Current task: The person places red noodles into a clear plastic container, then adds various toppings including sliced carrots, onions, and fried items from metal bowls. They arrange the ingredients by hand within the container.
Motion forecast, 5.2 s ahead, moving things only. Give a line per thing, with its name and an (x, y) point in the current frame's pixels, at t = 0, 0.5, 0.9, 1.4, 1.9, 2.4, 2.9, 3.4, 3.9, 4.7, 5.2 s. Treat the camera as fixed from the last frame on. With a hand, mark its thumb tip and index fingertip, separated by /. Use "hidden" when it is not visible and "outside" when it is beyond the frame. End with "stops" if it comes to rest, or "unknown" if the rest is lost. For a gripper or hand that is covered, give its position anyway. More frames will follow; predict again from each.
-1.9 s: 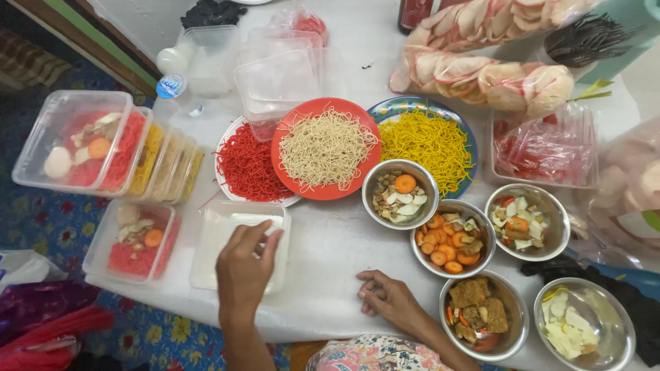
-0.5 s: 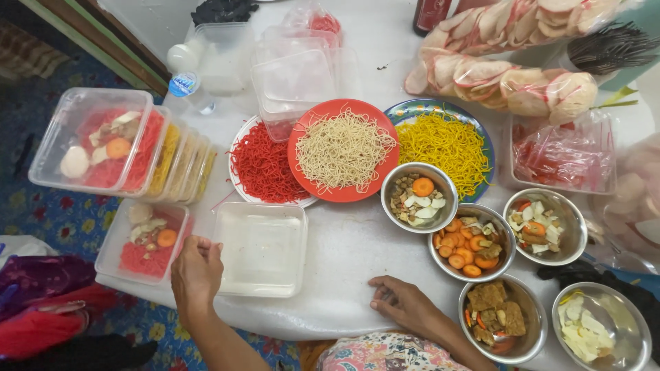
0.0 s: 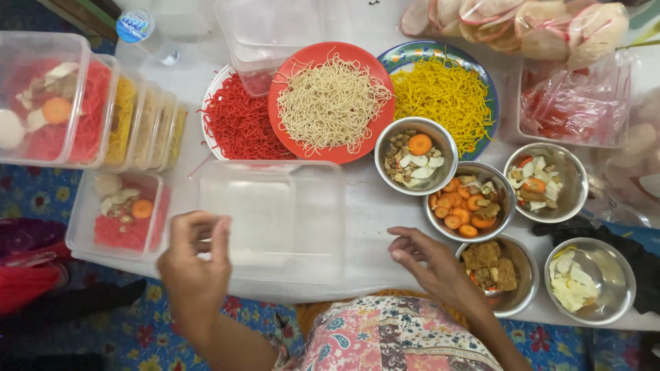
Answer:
clear plastic container: (270, 222) (362, 237) (380, 242) (380, 242) (380, 242) (352, 220) (345, 223) stops
left hand: (225, 222)/(214, 219) (321, 236)/(313, 229) (330, 187)/(330, 185) (331, 185)/(330, 188) (318, 189)/(319, 193) (324, 209)/(324, 214) (288, 169)/(282, 160) (296, 111)/(296, 105) (302, 107)/(301, 91) (414, 101)/(418, 90) (427, 110)/(435, 80)
right hand: (395, 255)/(388, 234) (416, 246)/(420, 219) (406, 251)/(415, 208) (424, 260)/(420, 222) (423, 256)/(417, 220) (395, 238)/(390, 208) (422, 224)/(417, 192) (372, 134)/(370, 116) (354, 113)/(350, 87) (466, 124)/(467, 92) (454, 138)/(465, 100)

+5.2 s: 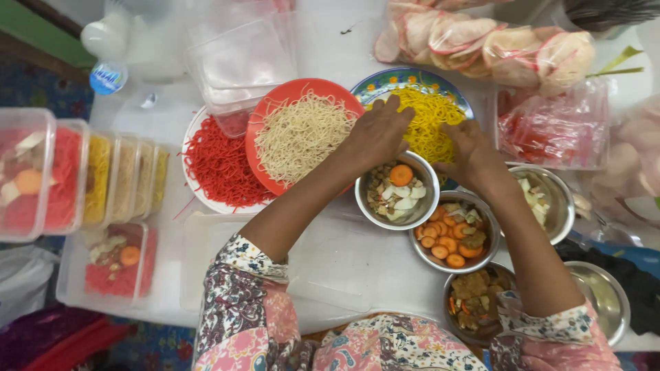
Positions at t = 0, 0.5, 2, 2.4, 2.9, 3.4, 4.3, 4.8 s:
handful of red noodles: hidden hidden (211, 159) (215, 157) (214, 158) (197, 171) (340, 254) (358, 259)
left hand: (404, 146)/(409, 116) (218, 183)/(212, 151) (233, 189)/(213, 151) (237, 180)/(223, 147) (213, 171)/(208, 150) (211, 188)/(199, 162) (336, 270)/(339, 247) (362, 272)/(357, 250)
right hand: (435, 167)/(443, 129) (306, 176)/(297, 157) (235, 156)/(227, 149) (240, 160)/(229, 144) (242, 178)/(221, 140) (211, 196)/(206, 169) (375, 272)/(354, 246) (368, 277)/(361, 241)

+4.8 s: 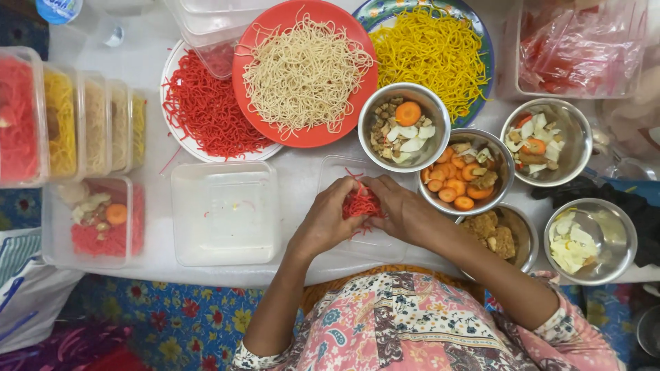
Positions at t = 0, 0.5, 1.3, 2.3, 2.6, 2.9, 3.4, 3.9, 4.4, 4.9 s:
left hand: (366, 217)/(360, 194) (353, 198)/(353, 180) (345, 205)/(344, 182) (348, 203)/(348, 191) (347, 199)/(341, 185) (341, 232)/(343, 223) (336, 208)/(338, 192) (347, 230)/(360, 219) (335, 212)/(346, 204) (341, 216)/(351, 197)
right hand: (372, 223)/(364, 186) (384, 201)/(388, 189) (380, 204)/(374, 195) (372, 203)/(368, 179) (373, 205)/(367, 186) (373, 213)/(379, 202) (375, 213)/(381, 205) (377, 211)/(364, 198) (387, 209)/(373, 197) (383, 216)/(369, 207)

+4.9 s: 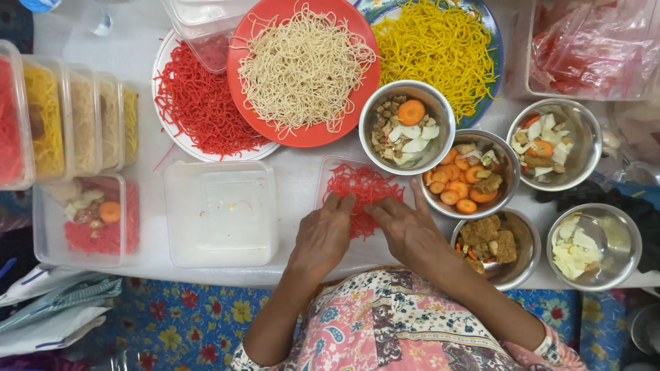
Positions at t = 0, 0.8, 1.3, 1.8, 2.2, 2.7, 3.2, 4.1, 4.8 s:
handful of red noodles: (361, 198) (359, 200) (359, 200) (358, 201) (353, 204) (359, 215) stops
handful of red noodles: hidden hidden hidden hidden hidden (197, 98) (194, 94) (194, 104) (160, 90)
left hand: (340, 221)/(351, 201) (225, 184)/(218, 166) (245, 145)/(227, 90) (198, 117)/(196, 103) (205, 104)/(189, 59) (190, 133)/(181, 71) (205, 133)/(193, 80) (215, 142)/(195, 85) (181, 112)/(167, 86)
right hand: (383, 221)/(369, 211) (363, 230)/(359, 215) (365, 233)/(362, 215) (369, 229)/(364, 214) (351, 226)/(347, 210) (244, 129)/(237, 126) (215, 103)/(212, 94) (215, 104)/(214, 103) (188, 98)/(174, 88)

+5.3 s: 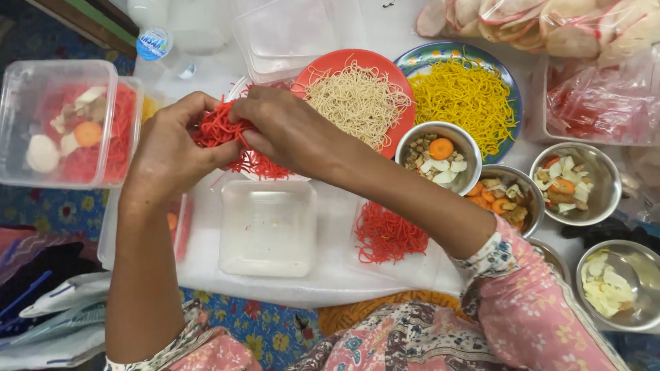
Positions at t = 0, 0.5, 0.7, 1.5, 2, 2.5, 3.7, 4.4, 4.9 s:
handful of red noodles: (220, 127) (396, 236) (400, 231) (405, 233) (409, 240) (413, 253) (406, 239) stops
left hand: (243, 148)/(231, 120) (395, 257)/(395, 223) (396, 251)/(392, 226) (389, 233)/(393, 214) (393, 239)/(396, 223) (400, 243)/(400, 228) (397, 240)/(398, 226) (392, 236)/(394, 218) (399, 239)/(403, 231)
right hand: (244, 137)/(236, 124) (416, 252)/(407, 240) (428, 248)/(420, 236) (427, 256)/(424, 240) (418, 297)/(414, 292) (436, 276)/(437, 267) (432, 250)/(430, 245) (435, 245)/(433, 239) (437, 249)/(434, 241)

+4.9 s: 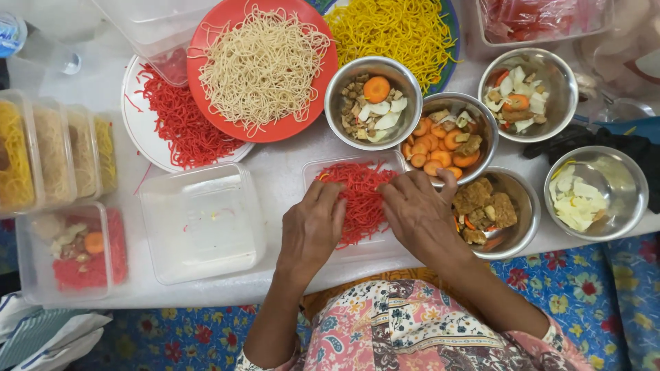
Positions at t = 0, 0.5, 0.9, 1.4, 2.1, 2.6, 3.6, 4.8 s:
left hand: (342, 202)/(345, 192) (342, 240)/(341, 234) (343, 229)/(342, 224) (325, 222)/(319, 223) (340, 202)/(343, 192) (369, 197)/(388, 183) (345, 200)/(354, 187) (317, 221)/(329, 214)
right hand: (389, 203)/(383, 194) (395, 216)/(386, 208) (381, 223)/(381, 223) (380, 191)/(378, 189) (407, 196)/(399, 193) (412, 195)/(405, 192) (404, 197)/(397, 187) (378, 205)/(368, 191)

